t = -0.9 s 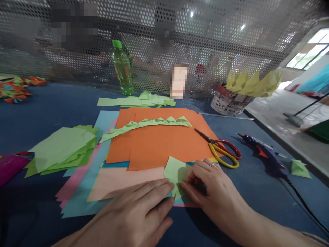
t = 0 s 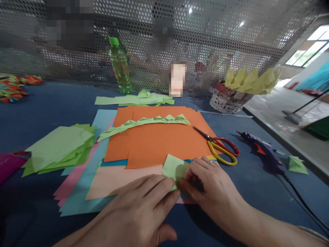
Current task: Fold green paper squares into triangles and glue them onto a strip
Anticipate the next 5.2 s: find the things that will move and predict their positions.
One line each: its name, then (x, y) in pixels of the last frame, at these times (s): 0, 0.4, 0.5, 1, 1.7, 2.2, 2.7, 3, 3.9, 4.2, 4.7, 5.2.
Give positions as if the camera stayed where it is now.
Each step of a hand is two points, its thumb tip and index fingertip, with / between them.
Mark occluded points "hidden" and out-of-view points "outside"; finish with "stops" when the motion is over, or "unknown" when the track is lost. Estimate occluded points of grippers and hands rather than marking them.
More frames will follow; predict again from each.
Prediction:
light green folded paper square: (175, 172) (176, 173) (177, 172) (178, 172) (181, 174) (182, 178) (180, 178) (179, 181) (177, 181) (177, 181) (179, 179) (176, 186)
left hand: (183, 231)/(180, 196) (182, 231)/(181, 197) (182, 231)/(181, 198) (181, 228)/(179, 198) (176, 221)/(177, 200) (179, 224)/(180, 197) (177, 219)/(177, 193) (178, 225)/(177, 199) (178, 228)/(177, 202) (175, 227)/(178, 202) (165, 193)/(175, 177) (161, 190)/(177, 175)
right hand: (184, 180)/(190, 184) (187, 181)/(192, 176) (190, 180)/(192, 174) (186, 186)/(189, 174) (191, 171)/(186, 159) (200, 185)/(189, 190) (196, 191)/(182, 184) (189, 197)/(191, 204) (186, 181)/(188, 189) (186, 182)/(189, 189) (192, 181)/(191, 194) (194, 197)/(187, 209)

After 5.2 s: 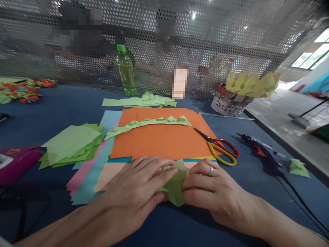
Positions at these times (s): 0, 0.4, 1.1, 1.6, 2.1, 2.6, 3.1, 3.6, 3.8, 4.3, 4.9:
light green folded paper square: (176, 183) (179, 176) (180, 178) (180, 181) (178, 179) (177, 179) (176, 177) (178, 177) (178, 177) (178, 177) (180, 179)
left hand: (162, 185)/(178, 172) (167, 189)/(177, 178) (170, 200)/(179, 190) (168, 205)/(178, 201) (171, 209)/(180, 206) (173, 211)/(181, 207) (178, 219)/(186, 200) (182, 238)/(185, 201) (182, 238)/(186, 200) (180, 237)/(184, 202) (175, 239)/(180, 207)
right hand: (193, 193)/(186, 204) (199, 167)/(192, 171) (179, 198)/(179, 174) (190, 196)/(189, 199) (185, 197)/(190, 196) (184, 188)/(190, 190) (184, 187)/(190, 190) (183, 187)/(190, 186) (183, 188)/(191, 184) (183, 188)/(191, 183) (192, 185)/(195, 179)

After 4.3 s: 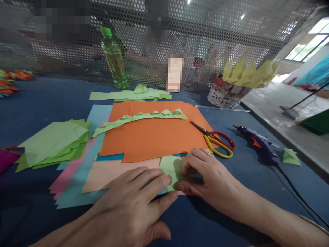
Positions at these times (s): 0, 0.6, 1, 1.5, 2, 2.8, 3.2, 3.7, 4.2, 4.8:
left hand: (176, 234)/(180, 198) (170, 237)/(176, 203) (161, 182)/(175, 173) (161, 186)/(165, 197) (164, 191)/(171, 204) (169, 186)/(171, 198) (171, 188)/(171, 197) (171, 188)/(171, 192) (166, 187)/(170, 176) (155, 180)/(160, 165)
right hand: (179, 183)/(187, 178) (188, 180)/(191, 173) (181, 188)/(190, 174) (183, 178)/(189, 175) (176, 194)/(185, 187) (176, 192)/(184, 186) (176, 191)/(184, 186) (177, 191)/(185, 186) (173, 198)/(184, 186) (174, 199)/(183, 184)

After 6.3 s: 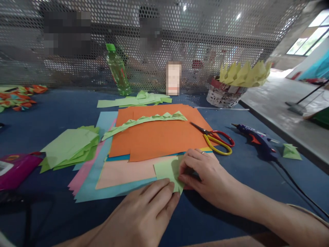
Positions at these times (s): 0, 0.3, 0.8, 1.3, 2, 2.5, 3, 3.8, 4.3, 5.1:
light green folded paper square: (171, 172) (171, 172) (171, 172) (171, 171) (172, 170) (173, 171) (178, 173) (181, 175) (176, 176) (175, 175)
left hand: (171, 216)/(181, 198) (166, 212)/(182, 197) (173, 209)/(185, 195) (171, 205)/(185, 191) (173, 207)/(184, 194) (163, 208)/(183, 196) (162, 199)/(180, 196) (166, 181)/(179, 178) (166, 179)/(168, 188) (167, 177)/(167, 187)
right hand: (183, 174)/(185, 176) (183, 175)/(184, 177) (183, 175)/(185, 177) (181, 176)/(184, 177) (185, 172)/(189, 166) (183, 163)/(179, 151) (191, 172)/(178, 152) (190, 162)/(188, 156) (182, 186)/(184, 185) (180, 188)/(182, 185)

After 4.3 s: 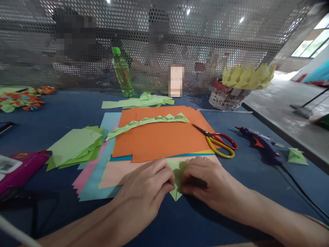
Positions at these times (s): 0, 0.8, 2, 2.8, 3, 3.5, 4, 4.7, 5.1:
light green folded paper square: (177, 178) (176, 177) (176, 176) (175, 176) (175, 176) (176, 173) (178, 169) (174, 169) (175, 169)
left hand: (168, 181)/(170, 189) (169, 178)/(169, 188) (164, 172)/(162, 158) (154, 165)/(162, 162) (155, 164)/(165, 156) (183, 211)/(187, 206) (167, 188)/(175, 185) (162, 187)/(172, 187) (166, 189)/(172, 191)
right hand: (184, 188)/(186, 187) (182, 190)/(184, 187) (187, 204)/(178, 209) (189, 202)/(176, 208) (191, 202)/(177, 208) (186, 164)/(181, 154) (200, 178)/(182, 177) (186, 206)/(174, 174) (191, 173)/(182, 179)

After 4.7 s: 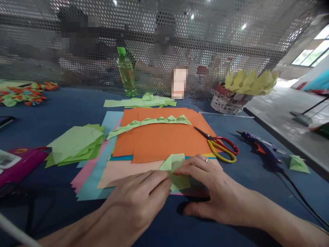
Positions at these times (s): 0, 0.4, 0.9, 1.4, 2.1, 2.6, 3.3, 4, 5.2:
light green folded paper square: (176, 172) (176, 172) (177, 176) (175, 176) (175, 174) (175, 173) (176, 174) (175, 174) (182, 179)
left hand: (163, 190)/(172, 190) (167, 192)/(173, 194) (171, 198)/(177, 194) (170, 197)/(176, 196) (177, 201)/(179, 195) (175, 202)/(180, 192) (176, 205)/(179, 194) (177, 208)/(178, 196) (173, 207)/(177, 197)
right hand: (186, 210)/(176, 177) (192, 176)/(183, 182) (182, 188)/(189, 189) (182, 183)/(189, 187) (183, 179)/(191, 187) (182, 180)/(191, 187) (182, 180)/(191, 187) (184, 179)/(191, 187) (195, 168)/(188, 159)

